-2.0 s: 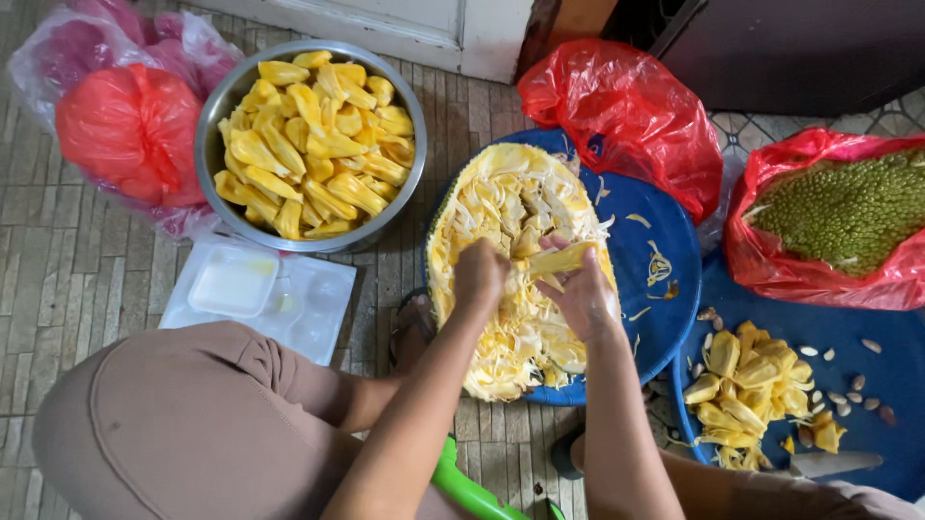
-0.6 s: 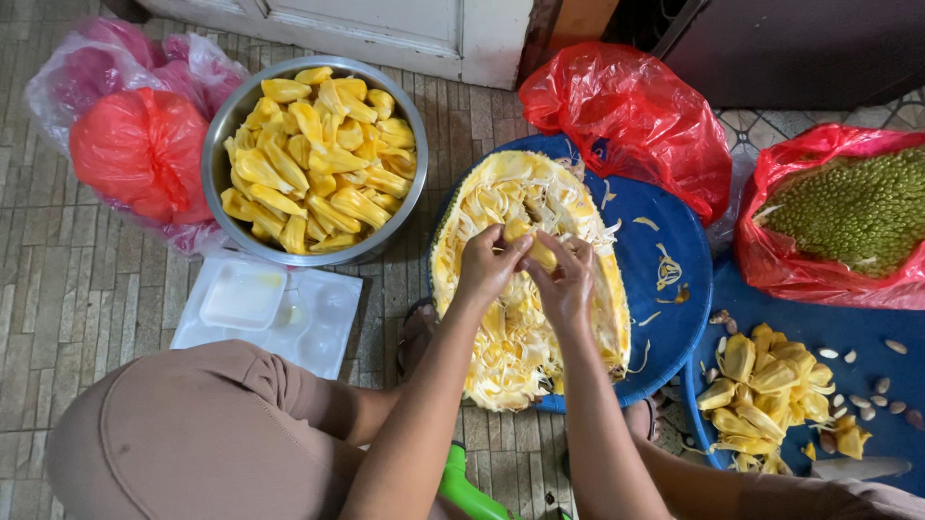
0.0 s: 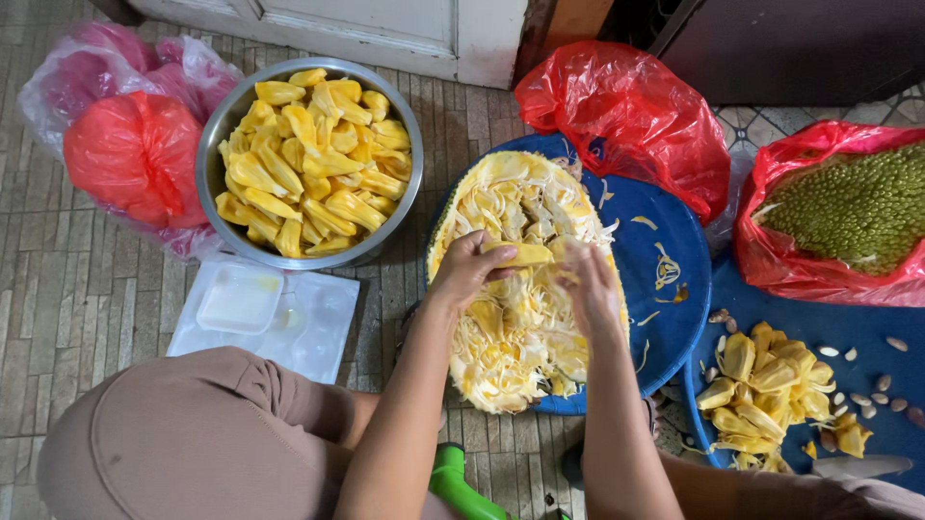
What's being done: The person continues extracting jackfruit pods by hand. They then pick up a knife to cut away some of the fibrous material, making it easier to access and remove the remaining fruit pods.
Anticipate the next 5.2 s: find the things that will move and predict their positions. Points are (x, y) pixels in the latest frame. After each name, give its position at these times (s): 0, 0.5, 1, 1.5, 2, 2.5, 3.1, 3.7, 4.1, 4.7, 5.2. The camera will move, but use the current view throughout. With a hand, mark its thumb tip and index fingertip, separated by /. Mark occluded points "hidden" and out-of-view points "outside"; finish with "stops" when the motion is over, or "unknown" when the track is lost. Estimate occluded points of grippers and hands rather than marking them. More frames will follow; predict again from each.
yellow jackfruit pod: (520, 254) (307, 141) hidden hidden hidden hidden hidden hidden hidden hidden hidden
yellow jackfruit pod: hidden hidden hidden (494, 305) (524, 283) (609, 291) (538, 285) (512, 266) (463, 239) (265, 150) hidden
left hand: (520, 254)/(502, 262) (309, 132)/(279, 130) (367, 142)/(370, 149) (497, 333)/(498, 303) (528, 307)/(528, 301) (485, 292)/(484, 274) (553, 303)/(551, 274) (537, 298)/(529, 266) (487, 240)/(474, 240) (294, 125)/(252, 137) (283, 140)/(252, 135)
right hand: (583, 255)/(585, 250) (559, 281)/(568, 297) (485, 314)/(493, 306) (494, 316)/(506, 299) (540, 293)/(538, 284) (624, 299)/(628, 305) (558, 280)/(550, 275) (530, 292)/(544, 254) (532, 287)/(536, 307) (553, 263)/(550, 281) (592, 278)/(610, 293)

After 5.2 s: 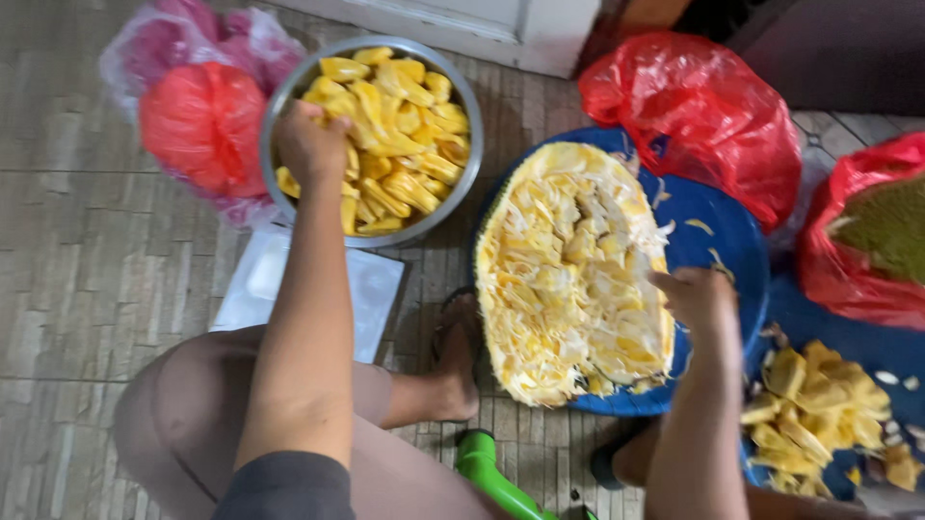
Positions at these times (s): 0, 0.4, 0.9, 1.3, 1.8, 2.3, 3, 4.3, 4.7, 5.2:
yellow jackfruit pod: hidden (560, 285) (572, 268) (589, 250) (592, 279) (586, 256) (610, 262) (376, 131) hidden hidden
left hand: (351, 113)/(322, 106) (537, 305)/(532, 288) (565, 272)/(563, 252) (591, 282)/(580, 282) (554, 266)/(554, 266) (607, 286)/(587, 257) (604, 279)/(615, 258) (344, 113)/(346, 125) (305, 102)/(287, 83) (372, 69)/(352, 38)
right hand: (646, 277)/(663, 294) (545, 312)/(573, 284) (578, 288)/(583, 283) (595, 279)/(604, 278) (598, 281)/(595, 271) (606, 273)/(600, 270) (621, 266)/(618, 266) (593, 268)/(588, 278) (593, 318)/(610, 305) (468, 200)/(461, 208)

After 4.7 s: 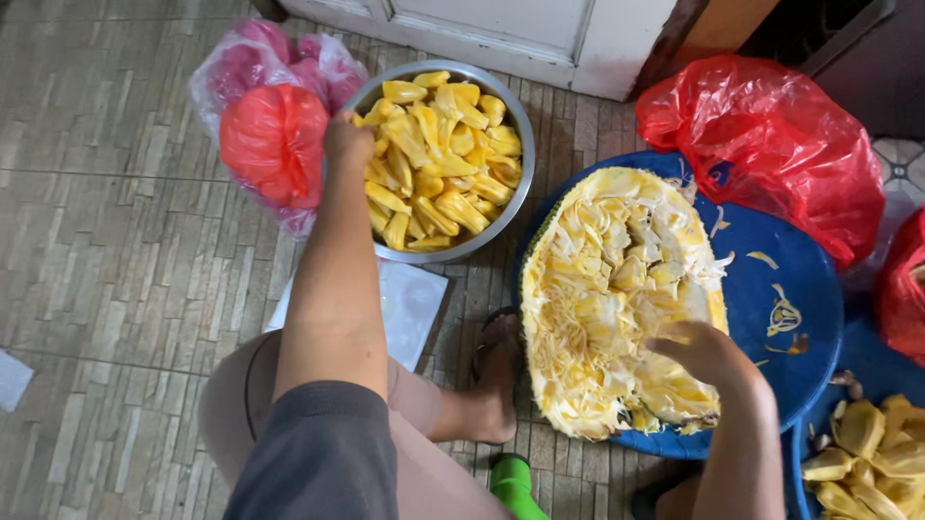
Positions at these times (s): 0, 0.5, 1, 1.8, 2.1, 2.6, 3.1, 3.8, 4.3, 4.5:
left hand: (376, 124)/(361, 106) (442, 96)/(426, 67) (655, 287)/(651, 285) (618, 343)/(620, 327) (633, 357)/(618, 328) (600, 383)/(604, 367) (587, 374)/(602, 356) (659, 356)/(634, 335) (598, 328)/(575, 332) (596, 325)/(590, 327)
right hand: (646, 351)/(665, 339) (523, 223)/(515, 230) (618, 354)/(613, 359) (667, 338)/(719, 322) (665, 335)/(721, 319) (667, 336)/(720, 320) (670, 337)/(719, 321) (613, 415)/(626, 400) (644, 405)/(655, 371) (595, 369)/(611, 319)

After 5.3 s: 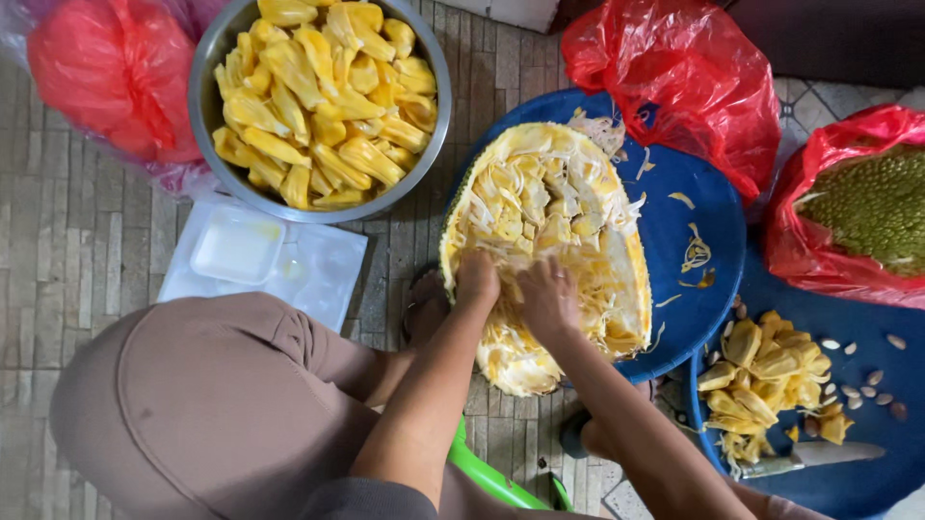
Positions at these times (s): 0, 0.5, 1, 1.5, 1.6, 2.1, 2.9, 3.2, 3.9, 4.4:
fibrous chunk of jackfruit pods: (510, 285) (516, 289) (570, 323) (603, 282) (573, 286) (555, 299) (550, 301) (556, 296) (708, 265) (571, 288)
left hand: (484, 267)/(487, 273) (493, 266)/(503, 269) (514, 272)/(507, 257) (603, 268)/(589, 249) (588, 289)/(557, 257) (571, 311)/(567, 273) (530, 291)/(521, 282) (536, 303)/(530, 271) (588, 268)/(571, 238) (589, 285)/(577, 266)
right hand: (507, 301)/(519, 286) (508, 330)/(524, 279) (563, 344)/(588, 301) (610, 293)/(637, 264) (575, 296)/(601, 263) (576, 292)/(581, 277) (604, 300)/(604, 297) (580, 299)/(596, 284) (737, 285)/(767, 272) (593, 275)/(591, 272)

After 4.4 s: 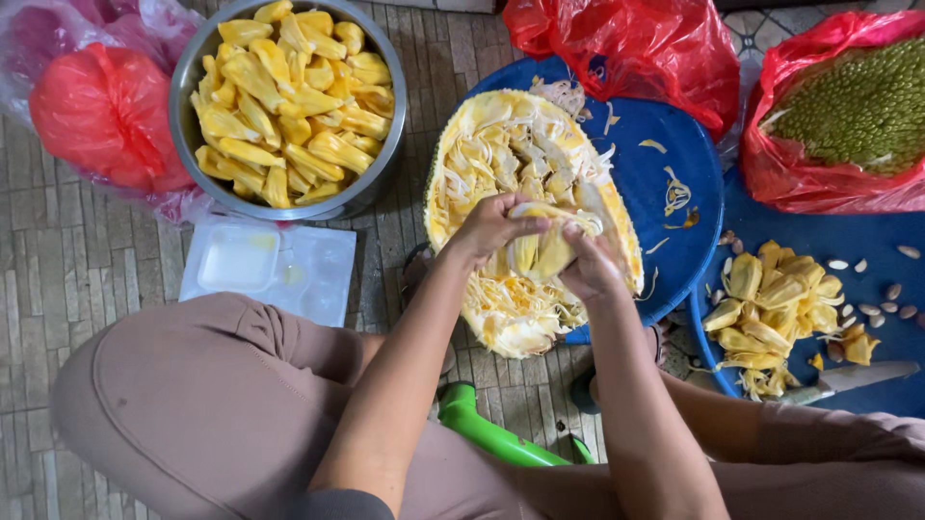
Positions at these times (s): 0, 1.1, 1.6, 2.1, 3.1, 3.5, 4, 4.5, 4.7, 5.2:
knife with pale green handle: (838, 381) (838, 381) (838, 381) (863, 380) (551, 212) (532, 212) (529, 196) (611, 206) (626, 210) (625, 215)
fibrous chunk of jackfruit pods: (546, 241) (544, 255) (523, 260) (558, 240) (551, 208) (537, 200) (532, 210) (563, 229) (565, 254) (556, 250)
left hand: (558, 231)/(548, 219) (538, 248)/(532, 249) (536, 304)/(528, 258) (560, 247)/(558, 226) (551, 184)/(550, 185) (538, 179)/(538, 179) (527, 203)/(530, 208) (581, 232)/(572, 206) (576, 263)/(580, 223) (567, 279)/(570, 223)
right hand: (565, 226)/(564, 224) (565, 252)/(580, 233) (770, 257)/(779, 259) (776, 384)/(835, 413) (586, 255)/(603, 199) (560, 252)/(574, 197) (543, 235)/(563, 198) (600, 191)/(606, 193) (642, 182)/(624, 196) (600, 233)/(603, 231)

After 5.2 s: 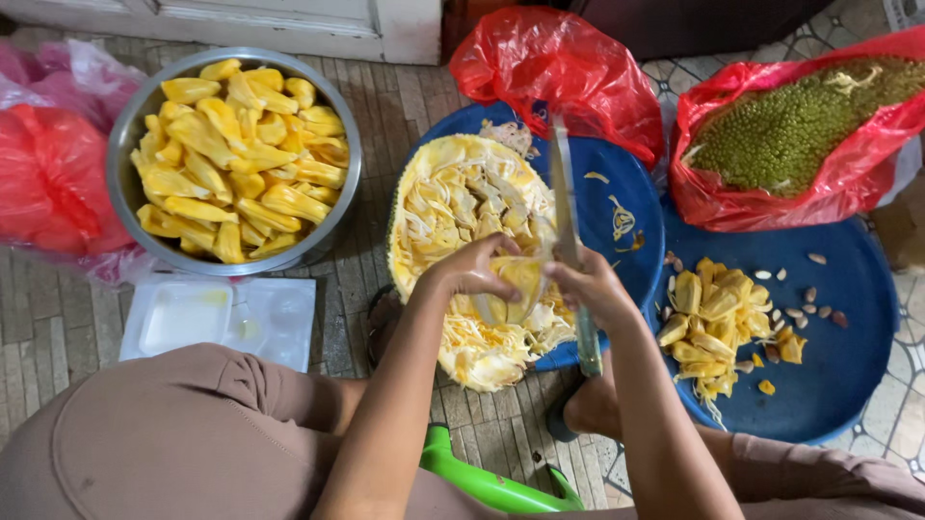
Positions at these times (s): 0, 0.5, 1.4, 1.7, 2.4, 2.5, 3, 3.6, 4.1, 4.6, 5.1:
knife with pale green handle: (572, 248) (613, 249) (546, 254) (546, 242) (591, 258) (591, 291) (579, 262) (577, 263) (578, 271) (669, 285) (745, 394)
fibrous chunk of jackfruit pods: (513, 285) (524, 266) (547, 235) (551, 233) (557, 242) (549, 234) (546, 237) (539, 247) (529, 252) (540, 264) (480, 234)
left hand: (525, 313)/(524, 258) (534, 284)/(521, 252) (547, 267)/(551, 205) (548, 266)/(552, 209) (548, 273)/(561, 221) (542, 264)/(553, 210) (540, 268)/(554, 216) (540, 281)/(554, 231) (536, 281)/(539, 242) (521, 269)/(524, 252) (481, 244)/(474, 226)
right hand: (552, 267)/(554, 264) (569, 264)/(568, 275) (569, 293)/(580, 241) (558, 280)/(569, 237) (582, 264)/(586, 248) (577, 270)/(581, 238) (571, 268)/(570, 239) (569, 254)/(567, 247) (574, 264)/(564, 257) (684, 258)/(635, 291) (737, 387)/(752, 396)

